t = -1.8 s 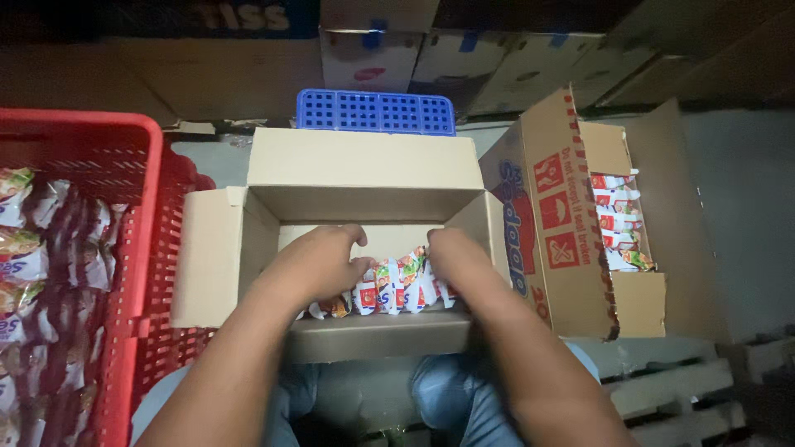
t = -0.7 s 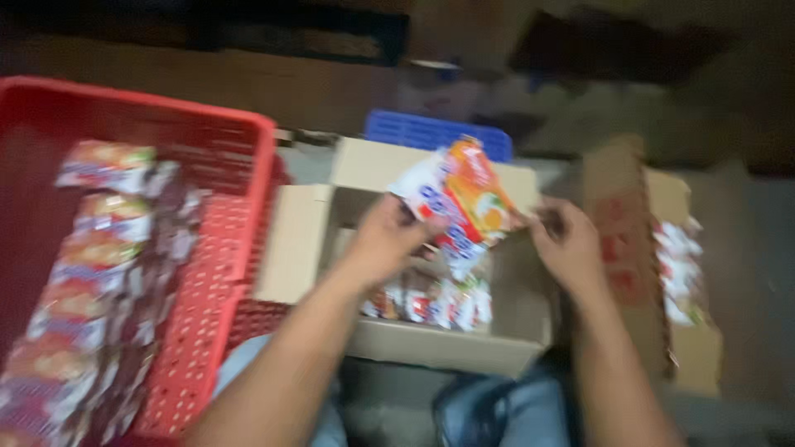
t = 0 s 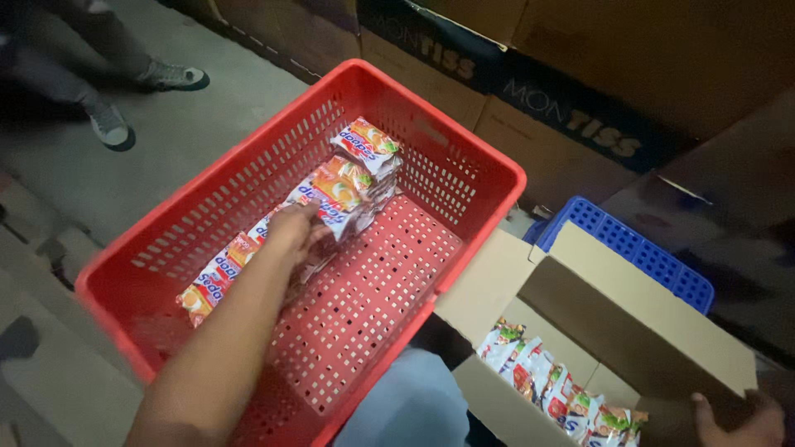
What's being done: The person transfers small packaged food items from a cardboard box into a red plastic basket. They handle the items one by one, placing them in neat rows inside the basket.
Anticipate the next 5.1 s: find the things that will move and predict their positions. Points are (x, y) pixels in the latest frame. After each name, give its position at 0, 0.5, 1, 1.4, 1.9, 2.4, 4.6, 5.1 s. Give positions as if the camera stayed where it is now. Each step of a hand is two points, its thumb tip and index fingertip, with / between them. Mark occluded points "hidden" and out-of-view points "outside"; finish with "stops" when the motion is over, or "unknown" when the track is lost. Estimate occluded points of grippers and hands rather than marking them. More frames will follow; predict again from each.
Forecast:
orange and white noodle packet: (325, 202) (334, 179) (343, 168) stops
orange and white noodle packet: hidden hidden hidden (622, 442) (621, 446) (692, 419) (312, 202) (314, 200)
left hand: (320, 205)/(320, 212) (324, 183)/(315, 192) (341, 160)/(340, 166) (609, 255)/(618, 250) (627, 397)/(619, 375) (659, 375)/(649, 351) (305, 211)/(295, 220) (470, 233)/(464, 215)
right hand: (695, 399)/(754, 398) (703, 404)/(755, 398) (697, 407)/(753, 405) (699, 411)/(738, 396) (640, 444)/(633, 407) outside/(719, 439) unknown

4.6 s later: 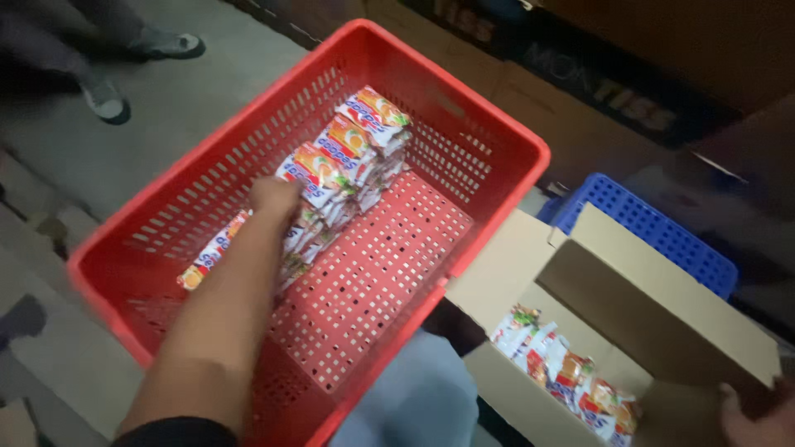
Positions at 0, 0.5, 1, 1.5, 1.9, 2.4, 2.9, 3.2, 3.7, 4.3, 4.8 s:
orange and white noodle packet: (625, 420) (625, 420) (625, 420) (586, 396) (621, 394) (759, 377) (677, 315) (459, 210) (271, 211) (286, 200) (279, 203)
left hand: (305, 185)/(296, 195) (486, 211)/(479, 190) (642, 382)/(629, 356) (633, 385)/(621, 368) (635, 371)/(623, 351) (695, 411)/(681, 359) (688, 347)/(679, 303) (455, 236)/(456, 204) (261, 219)/(253, 230) (299, 212)/(270, 210) (669, 347)/(632, 316)

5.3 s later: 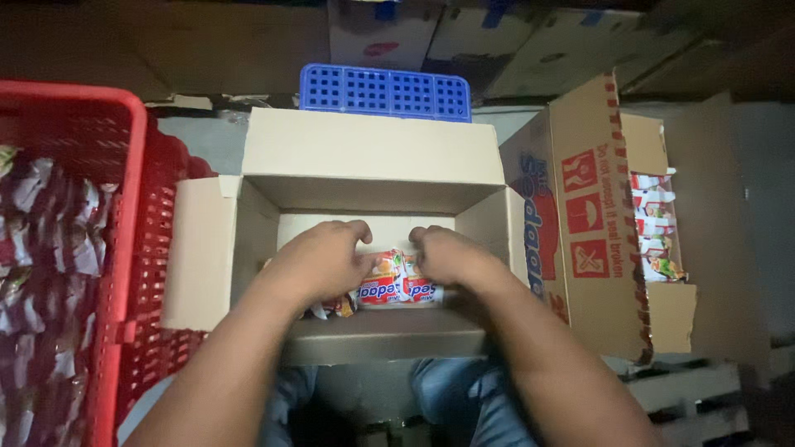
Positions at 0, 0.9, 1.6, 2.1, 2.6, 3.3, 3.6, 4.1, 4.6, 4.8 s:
orange and white noodle packet: (420, 279) (426, 245) (398, 210) (9, 254) outside outside outside outside stops
left hand: (369, 263)/(364, 250) (370, 244)/(363, 226) (389, 245)/(383, 215) (31, 322)/(4, 278) outside outside outside (270, 277)/(253, 287) (354, 255)/(349, 261) (356, 251)/(353, 255)
right hand: (422, 267)/(415, 249) (456, 252)/(454, 240) (417, 265)/(414, 205) (402, 369)/(372, 294) (406, 361)/(377, 299) (409, 356)/(381, 288) (407, 356)/(381, 289) (421, 331)/(414, 275) (412, 274)/(404, 253) (412, 282)/(402, 255)

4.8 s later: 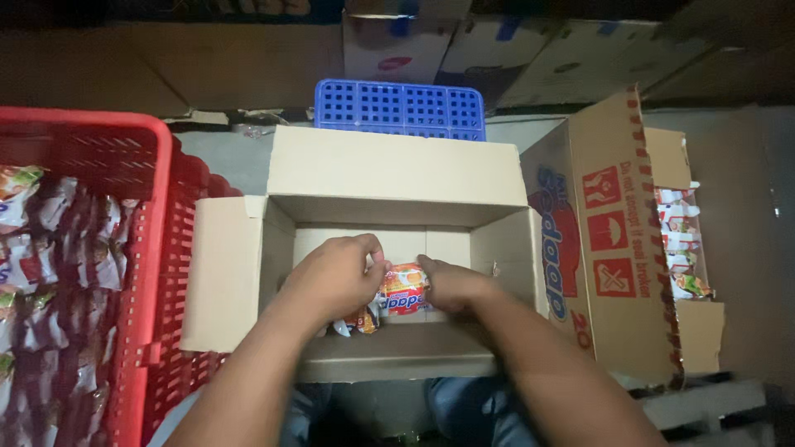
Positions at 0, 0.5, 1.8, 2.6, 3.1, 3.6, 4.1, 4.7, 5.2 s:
orange and white noodle packet: (405, 288) (431, 271) outside outside outside outside stops
orange and white noodle packet: hidden (359, 303) (359, 303) (359, 303) (359, 303) (359, 303) (359, 303) (422, 261) (495, 347)
left hand: (379, 265)/(375, 269) (365, 250)/(367, 244) outside outside outside (156, 314)/(142, 336) (356, 245)/(345, 250) (348, 235)/(342, 224) (424, 335)/(442, 264)
right hand: (431, 294)/(420, 266) (448, 273)/(441, 257) (486, 220)/(466, 193) (461, 237)/(442, 211) (458, 233)/(440, 210) (467, 244)/(459, 224) (400, 283)/(390, 259) (465, 257)/(458, 252) (522, 286)/(522, 281)

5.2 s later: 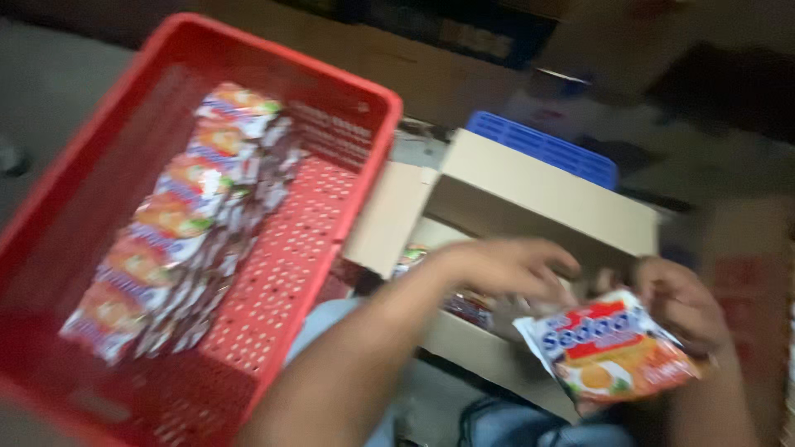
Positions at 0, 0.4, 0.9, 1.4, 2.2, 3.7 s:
orange and white noodle packet: (609, 351) (588, 232) (307, 104) (229, 120) (230, 99) (241, 97)
left hand: (565, 305)/(575, 270) (558, 244)/(563, 218) (301, 139)/(289, 118) (216, 131)/(215, 143) (223, 95)/(206, 103) (506, 212)/(502, 201)

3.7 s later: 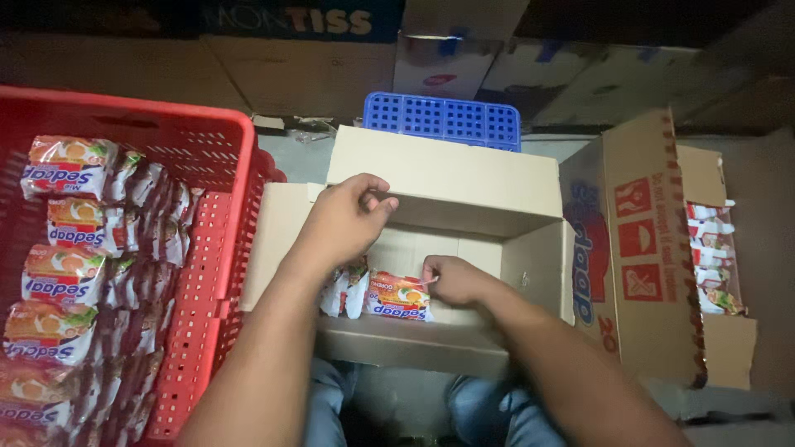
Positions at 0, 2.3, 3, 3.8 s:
orange and white noodle packet: (397, 296) (52, 219) (57, 213) (57, 213)
left hand: (389, 210)/(386, 197) (49, 241)/(44, 248) (433, 241)/(429, 233) (382, 198)/(387, 201)
right hand: (428, 293)/(429, 288) (537, 178)/(535, 170) (524, 201)/(529, 187) (378, 302)/(372, 289)

